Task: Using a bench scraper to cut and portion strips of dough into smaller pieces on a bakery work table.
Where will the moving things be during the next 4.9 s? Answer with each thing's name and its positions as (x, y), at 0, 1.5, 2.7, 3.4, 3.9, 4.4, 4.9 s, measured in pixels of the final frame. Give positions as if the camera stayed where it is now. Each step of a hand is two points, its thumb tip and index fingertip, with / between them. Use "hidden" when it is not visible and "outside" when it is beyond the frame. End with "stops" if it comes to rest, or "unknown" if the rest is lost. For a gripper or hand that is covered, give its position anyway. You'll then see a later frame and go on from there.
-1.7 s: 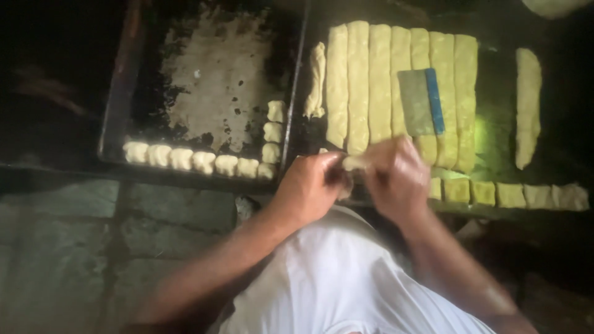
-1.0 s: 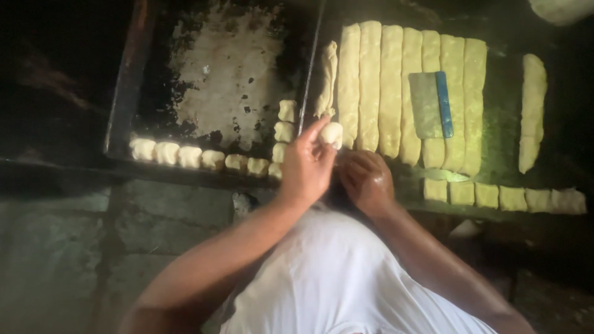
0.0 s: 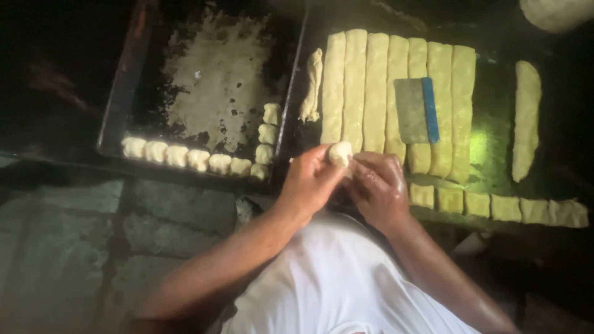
folded dough piece: (341, 154) (288, 90) stops
small square dough piece: (421, 196) (421, 196) (394, 190) (254, 134) (253, 129) (321, 153) (349, 157)
thin ragged dough strip: (312, 85) (312, 85) (312, 85) (312, 85) (323, 83) (329, 84) (329, 84)
left hand: (341, 164)/(346, 149) (278, 89)/(289, 86) (340, 172)/(342, 158) (255, 142)/(258, 144) (257, 135)/(258, 120) (323, 172)/(325, 161) (342, 160)/(352, 155)
right hand: (348, 179)/(349, 162) (352, 152)/(347, 138) (403, 195)/(410, 189) (312, 175)/(311, 166) (342, 140)/(330, 133) (328, 149)/(334, 136) (343, 179)/(354, 164)

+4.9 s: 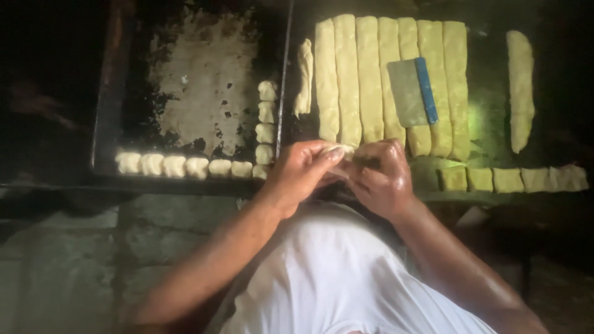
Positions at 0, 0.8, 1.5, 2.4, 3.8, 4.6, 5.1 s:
small square dough piece: (341, 153) (345, 169) (287, 155) (268, 73) stops
small square dough piece: (453, 179) (453, 179) (453, 179) (453, 179) (430, 177) (227, 137) (319, 162)
left hand: (334, 156)/(343, 150) (343, 175)/(350, 164) (288, 162)/(290, 154) (261, 74)/(259, 61) (354, 150)/(352, 134) (228, 145)/(221, 127) (326, 174)/(322, 159)
right hand: (338, 175)/(347, 160) (353, 160)/(359, 157) (301, 148)/(292, 138) (336, 87)/(325, 85) (437, 179)/(449, 170) (302, 159)/(296, 154) (322, 154)/(324, 132)

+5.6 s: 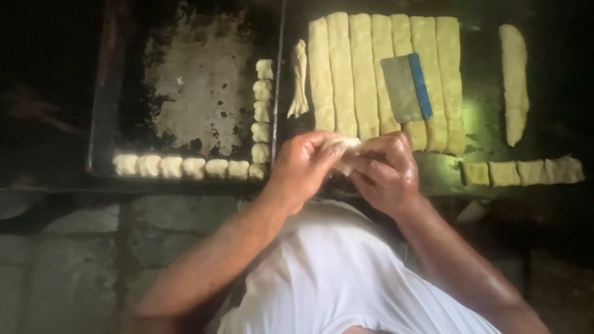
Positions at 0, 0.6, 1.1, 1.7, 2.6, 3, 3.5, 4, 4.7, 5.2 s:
small square dough piece: (344, 151) (340, 158) (299, 147) (235, 58) (259, 43) (258, 48) (263, 50) stops
small square dough piece: (476, 173) (476, 173) (476, 173) (476, 173) (476, 173) (476, 173) (472, 170) (241, 125) (294, 145) (327, 142)
left hand: (339, 147)/(346, 139) (342, 174)/(332, 145) (305, 156)/(309, 134) (222, 134)/(201, 93) (263, 46)/(266, 35) (263, 43)/(266, 35) (344, 137)/(348, 117) (233, 131)/(234, 122) (279, 150)/(283, 136) (320, 143)/(335, 135)
right hand: (351, 166)/(349, 157) (347, 148)/(346, 139) (318, 164)/(318, 163) (266, 63)/(258, 51) (439, 134)/(436, 129) (518, 158)/(520, 146) (475, 185)/(486, 175) (295, 121)/(290, 109) (310, 154)/(310, 144) (326, 163)/(335, 140)

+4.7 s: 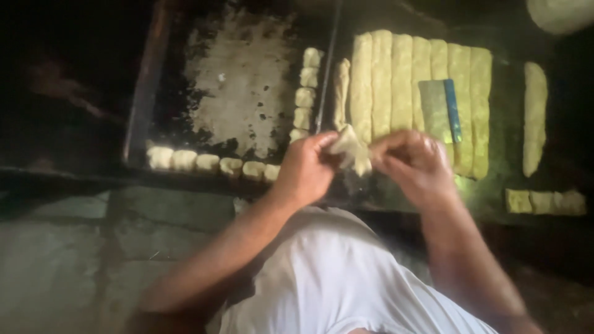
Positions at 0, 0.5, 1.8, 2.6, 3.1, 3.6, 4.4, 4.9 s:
small square dough piece: (352, 150) (383, 150) (363, 141) (321, 28) (328, 37) (311, 29) (323, 32) (323, 32)
small square dough piece: (519, 201) (519, 201) (519, 201) (519, 201) (519, 201) (520, 187) (439, 202) (382, 162)
left hand: (342, 154)/(346, 140) (384, 151)/(396, 145) (370, 150)/(371, 129) (293, 78)/(286, 54) (329, 38)/(334, 30) (313, 24)/(314, 20) (436, 196)/(444, 163) (385, 155)/(391, 152)
right hand: (374, 161)/(374, 151) (386, 171)/(403, 150) (385, 163)/(385, 157) (348, 14)/(345, 5) (447, 133)/(443, 124) (536, 186)/(539, 185) (453, 204)/(459, 185) (384, 180)/(393, 175)

